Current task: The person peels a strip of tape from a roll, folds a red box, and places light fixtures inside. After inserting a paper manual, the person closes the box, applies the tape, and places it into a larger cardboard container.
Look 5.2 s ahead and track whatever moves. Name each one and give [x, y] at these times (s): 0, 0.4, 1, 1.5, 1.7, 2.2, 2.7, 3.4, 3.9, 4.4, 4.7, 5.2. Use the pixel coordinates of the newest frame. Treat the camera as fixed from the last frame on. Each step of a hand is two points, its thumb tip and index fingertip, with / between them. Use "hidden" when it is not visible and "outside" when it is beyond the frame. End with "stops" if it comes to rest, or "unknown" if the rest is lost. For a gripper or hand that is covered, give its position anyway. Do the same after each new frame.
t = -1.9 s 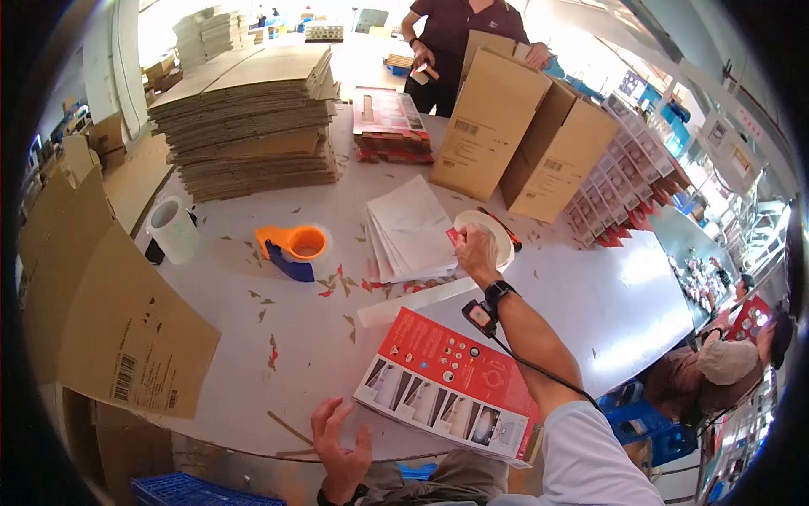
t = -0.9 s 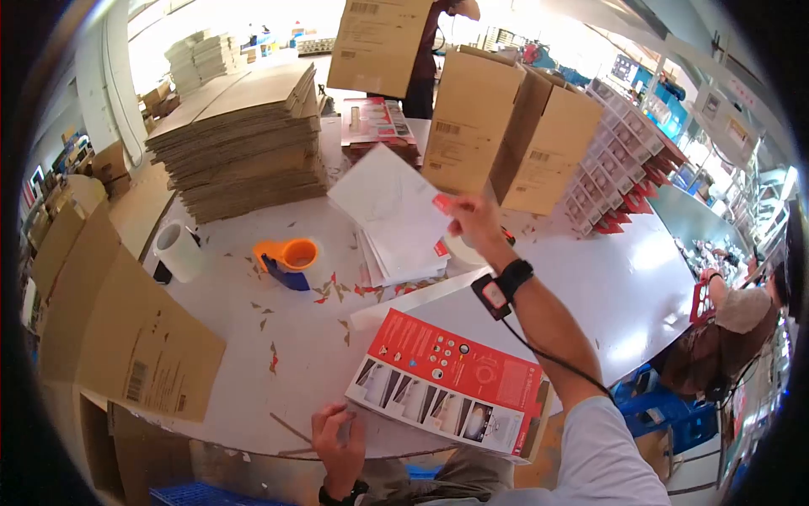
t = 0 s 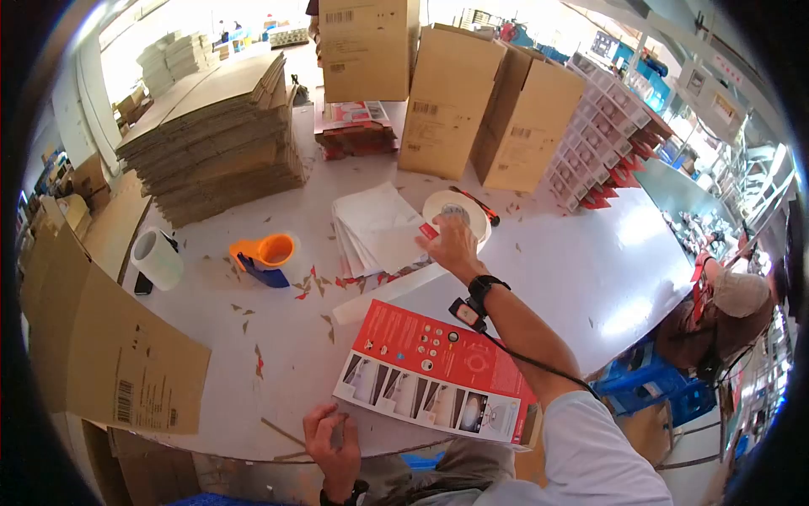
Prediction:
red light fixture box: [437, 373] [437, 373] [437, 373] [437, 373] [437, 373] [437, 373] [437, 373] [405, 341] [462, 374] [456, 380] [454, 373] [451, 371]
white paper manual: [383, 225] [380, 224] [375, 223] [385, 229] [395, 370] [480, 451] [600, 397] [500, 397] [602, 315] [579, 335] [586, 375] [562, 382]
left hand: [349, 422]/[343, 417] [350, 424]/[345, 419] [354, 424]/[347, 421] [344, 425]/[337, 420] [364, 434]/[383, 424] [459, 471]/[460, 466] [386, 389]/[375, 352] [399, 413]/[382, 373] [404, 416]/[387, 374] [415, 425]/[407, 378] [410, 403]/[384, 362] [404, 399]/[387, 363]
right hand: [420, 238]/[435, 226] [407, 242]/[426, 226] [407, 235]/[416, 216] [421, 230]/[426, 223] [458, 397]/[459, 396] [521, 476]/[501, 478] [601, 429]/[590, 419] [544, 399]/[540, 386] [579, 337]/[561, 335] [607, 360]/[597, 355] [606, 396]/[596, 398] [574, 393]/[565, 403]

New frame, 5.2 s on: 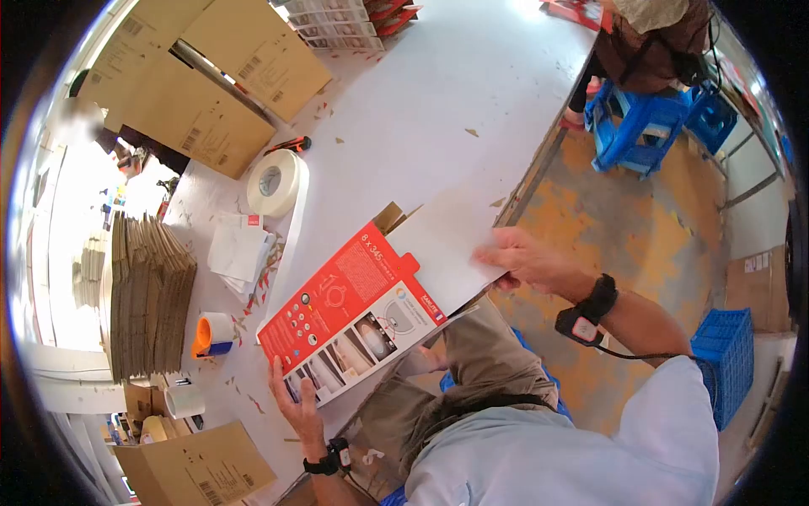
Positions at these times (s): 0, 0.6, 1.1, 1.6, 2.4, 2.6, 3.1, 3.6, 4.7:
red light fixture box: [353, 311] [353, 314] [265, 299] [231, 390] [218, 416] [222, 409] [221, 407] [221, 401] [227, 397]
white paper manual: [445, 250] [392, 243] hidden hidden hidden hidden hidden hidden hidden
left hand: [305, 378]/[277, 359] [304, 380]/[277, 361] [298, 404]/[253, 391] [201, 439]/[145, 392] [171, 446]/[137, 430] [166, 439]/[138, 430] [153, 426]/[138, 422] [152, 422]/[141, 423] [150, 420]/[140, 418]
right hand: [475, 251]/[477, 268] [422, 271]/[419, 272] [249, 292]/[258, 283] [205, 417]/[192, 388] [161, 365]/[129, 321] [166, 356]/[135, 317] [149, 350]/[134, 317] [147, 342]/[128, 332] [152, 306]/[132, 296]

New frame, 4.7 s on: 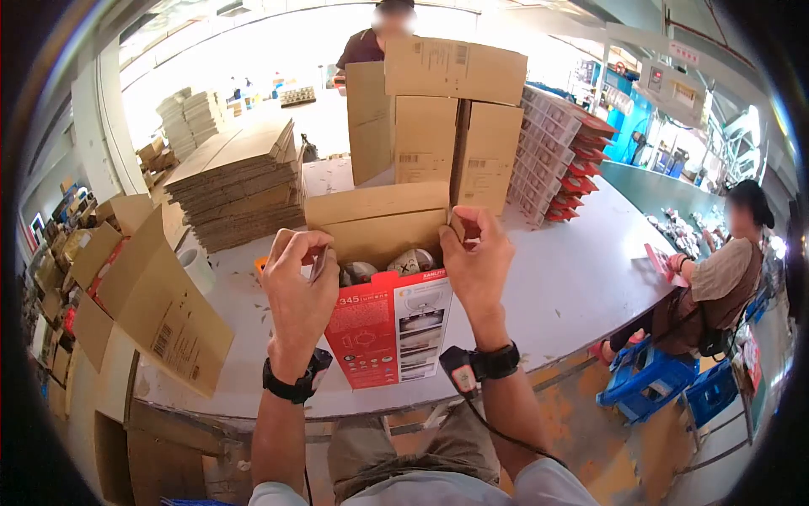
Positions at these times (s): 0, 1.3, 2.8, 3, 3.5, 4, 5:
left hand: [327, 252]/[326, 241] [356, 309]/[343, 269] [366, 302]/[345, 269] [365, 304]/[346, 270] [379, 316]/[353, 281] [379, 317]/[356, 291] [354, 318]/[335, 293]
right hand: [449, 230]/[457, 216] [451, 259]/[457, 230] [459, 269]/[456, 233] [473, 256]/[465, 229] [466, 247]/[478, 228] [467, 253]/[472, 231] [448, 253]/[457, 232]

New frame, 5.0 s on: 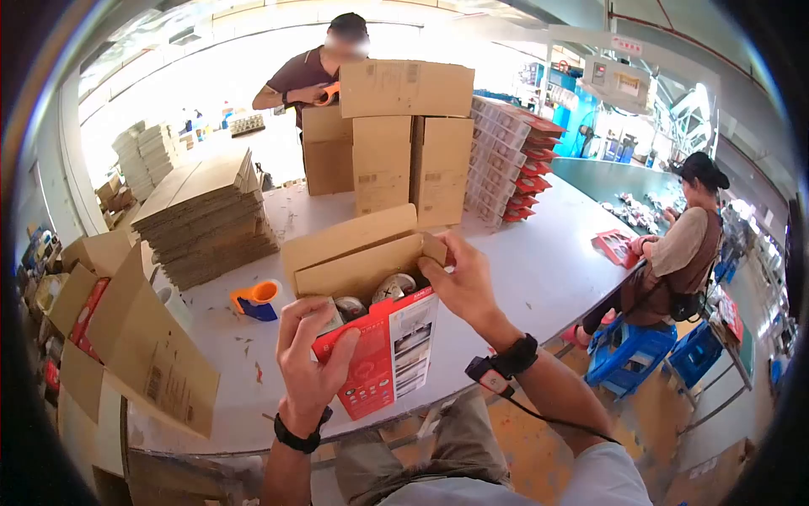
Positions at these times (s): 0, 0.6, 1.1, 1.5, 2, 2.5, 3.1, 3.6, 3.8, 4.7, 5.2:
left hand: [350, 333]/[330, 312] [350, 320]/[334, 304] [346, 312]/[328, 294] [347, 332]/[333, 308] [317, 322]/[328, 307] [317, 313]/[320, 292] [327, 295]/[297, 256] [361, 305]/[332, 257] [359, 305]/[329, 254] [363, 304]/[345, 257] [362, 306]/[345, 257]
right hand: [425, 262]/[431, 242] [410, 239]/[414, 228] [408, 255]/[409, 241] [430, 314]/[414, 276] [434, 287]/[427, 262] [434, 287]/[433, 269] [430, 321]/[426, 303] [413, 287]/[402, 251] [408, 256]/[401, 206] [376, 240]/[393, 231] [383, 241]/[370, 245]

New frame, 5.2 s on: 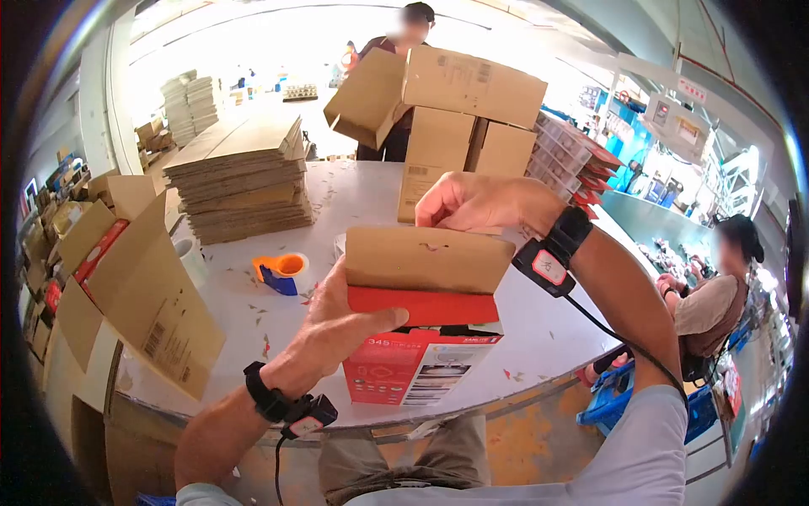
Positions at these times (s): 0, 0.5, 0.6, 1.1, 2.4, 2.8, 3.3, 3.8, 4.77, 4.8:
left hand: [403, 314]/[393, 256] [407, 311]/[386, 259] [406, 313]/[384, 258] [397, 319]/[388, 261] [405, 360]/[389, 302] [383, 330]/[364, 290] [382, 325]/[370, 294] [379, 354]/[375, 314] [411, 346]/[398, 324] [412, 347]/[398, 324]
right hand: [437, 246]/[421, 247] [467, 295]/[451, 271] [454, 309]/[439, 276] [457, 316]/[443, 269] [472, 344]/[468, 311] [473, 322]/[469, 294] [471, 324]/[462, 295] [465, 352]/[460, 306] [438, 350]/[453, 341] [440, 348]/[455, 340]

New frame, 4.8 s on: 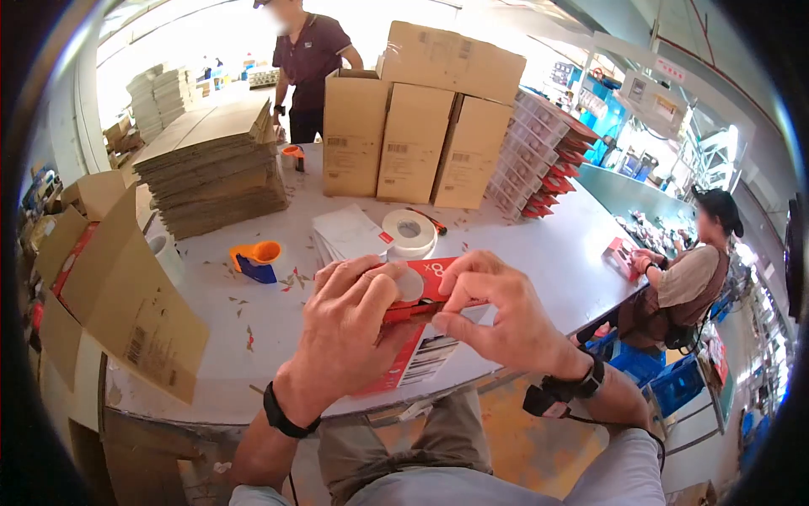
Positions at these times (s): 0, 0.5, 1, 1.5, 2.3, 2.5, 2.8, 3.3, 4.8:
red light fixture box: [411, 323] [411, 323] [410, 324] [416, 322] [415, 324] [418, 325] [413, 337] [296, 309] [251, 292]
white tape strip trailing from a roll: hidden hidden hidden hidden hidden hidden hidden [420, 277] [429, 328]
left hand: [408, 324]/[394, 301] [415, 326]/[393, 303] [413, 327]/[394, 303] [404, 325]/[395, 302] [418, 327]/[401, 305] [419, 329]/[405, 287] [434, 326]/[435, 272] [283, 280]/[284, 247] [418, 345]/[414, 329]
right hand: [439, 323]/[454, 313] [434, 309]/[441, 299] [433, 323]/[434, 311] [440, 317]/[435, 309] [438, 324]/[420, 282] [455, 337]/[435, 250] [442, 338]/[442, 267] [458, 267]/[457, 207] [430, 305]/[428, 310]

